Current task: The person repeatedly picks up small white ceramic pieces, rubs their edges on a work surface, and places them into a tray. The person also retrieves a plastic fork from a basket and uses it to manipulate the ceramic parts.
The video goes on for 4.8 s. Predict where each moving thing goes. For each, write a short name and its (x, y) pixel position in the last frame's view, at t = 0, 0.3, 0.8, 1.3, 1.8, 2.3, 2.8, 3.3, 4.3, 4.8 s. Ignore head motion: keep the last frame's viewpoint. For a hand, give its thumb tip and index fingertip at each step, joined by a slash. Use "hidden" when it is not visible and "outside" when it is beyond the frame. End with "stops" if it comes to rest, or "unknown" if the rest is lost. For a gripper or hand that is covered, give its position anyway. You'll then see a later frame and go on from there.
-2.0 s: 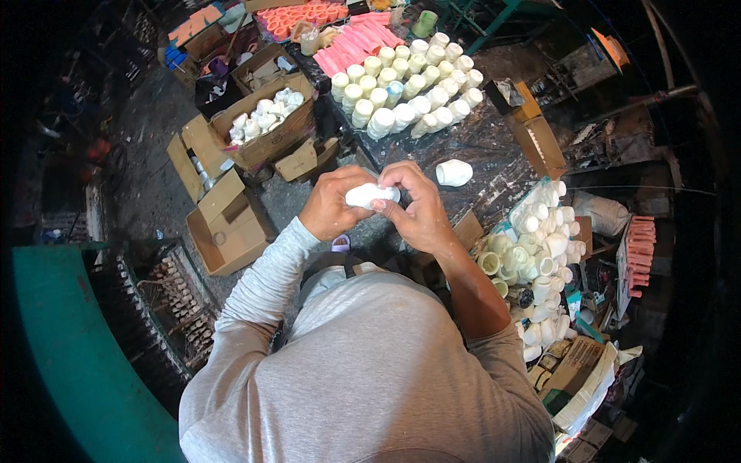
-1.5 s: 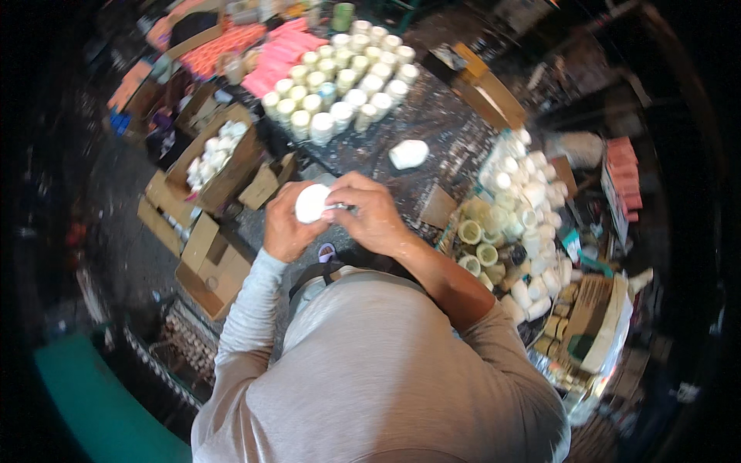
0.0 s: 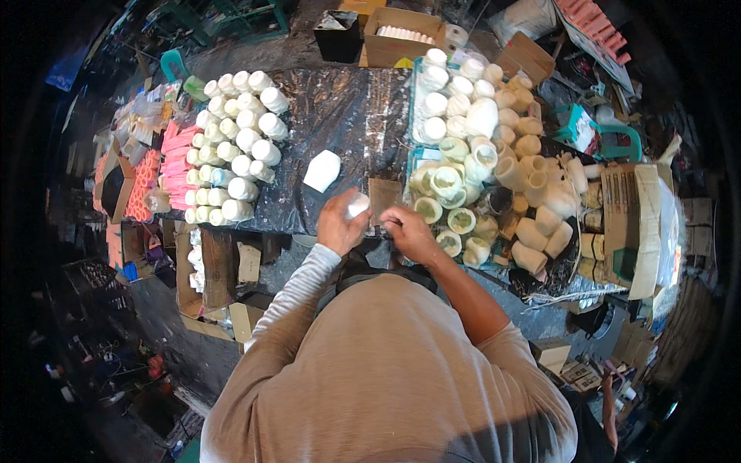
white faceted molded piece: (358, 206) (376, 211) (388, 162) (384, 154) stops
white faceted molded piece: (322, 170) (322, 170) (344, 152) (361, 146) (355, 147) stops
bundle of white wick strings: (562, 300) (562, 300) (562, 300) (562, 300) (562, 300) (548, 297) (553, 309) (539, 295) (407, 254) (337, 261)
left hand: (368, 213)/(355, 192) (367, 190)/(362, 184) (353, 170)/(339, 141) (362, 167)/(356, 140) (344, 192)/(340, 173) (366, 253)/(366, 236) (526, 294)/(530, 276) (505, 287)/(505, 285) (401, 275)/(407, 240) (338, 241)/(359, 238)
right hand: (387, 229)/(384, 218) (369, 226)/(380, 205) (376, 166)/(395, 162) (364, 199)/(378, 186) (514, 293)/(505, 295) (560, 290)/(555, 297) (565, 302)/(566, 298) (553, 285)/(551, 283) (383, 268)/(377, 261) (368, 265)/(368, 244)

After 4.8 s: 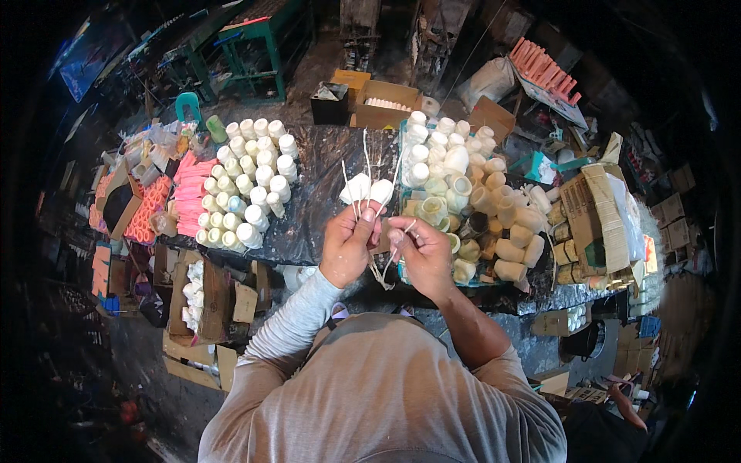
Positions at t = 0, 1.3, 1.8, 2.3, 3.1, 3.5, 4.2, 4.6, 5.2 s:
bundle of white wick strings: (373, 220) (395, 230) (401, 229) (384, 235) (344, 244) (377, 250) (414, 271) (442, 280) (413, 281)
left hand: (370, 211)/(384, 213) (401, 235)/(410, 221) (398, 251)/(408, 250) (378, 256)/(382, 257) (340, 253)/(348, 262) (368, 260)/(371, 266) (399, 275)/(403, 273) (408, 286)/(415, 283) (392, 291)/(386, 296)
right hand: (391, 234)/(389, 222) (397, 229)/(394, 223) (409, 220)/(401, 220) (382, 236)/(376, 238) (346, 244)/(340, 224) (379, 253)/(377, 230) (425, 276)/(425, 273) (469, 282)/(467, 280) (475, 288)/(471, 288)

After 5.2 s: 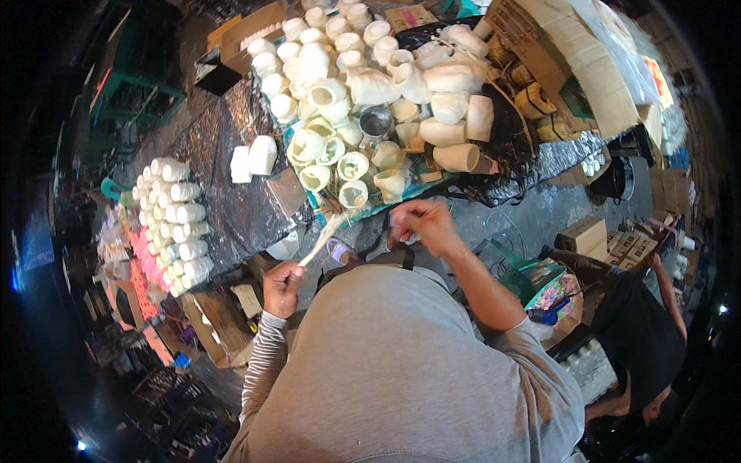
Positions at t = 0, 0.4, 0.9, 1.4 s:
bundle of white wick strings: (317, 245) (256, 257) (250, 268) (231, 266)
left hand: (300, 269)/(302, 272) (260, 289)/(266, 287) (253, 299)/(259, 297) (234, 291)/(239, 286)
right hand: (398, 215)/(395, 217) (414, 210)/(415, 209) (328, 214)/(329, 199) (323, 223)/(331, 214)

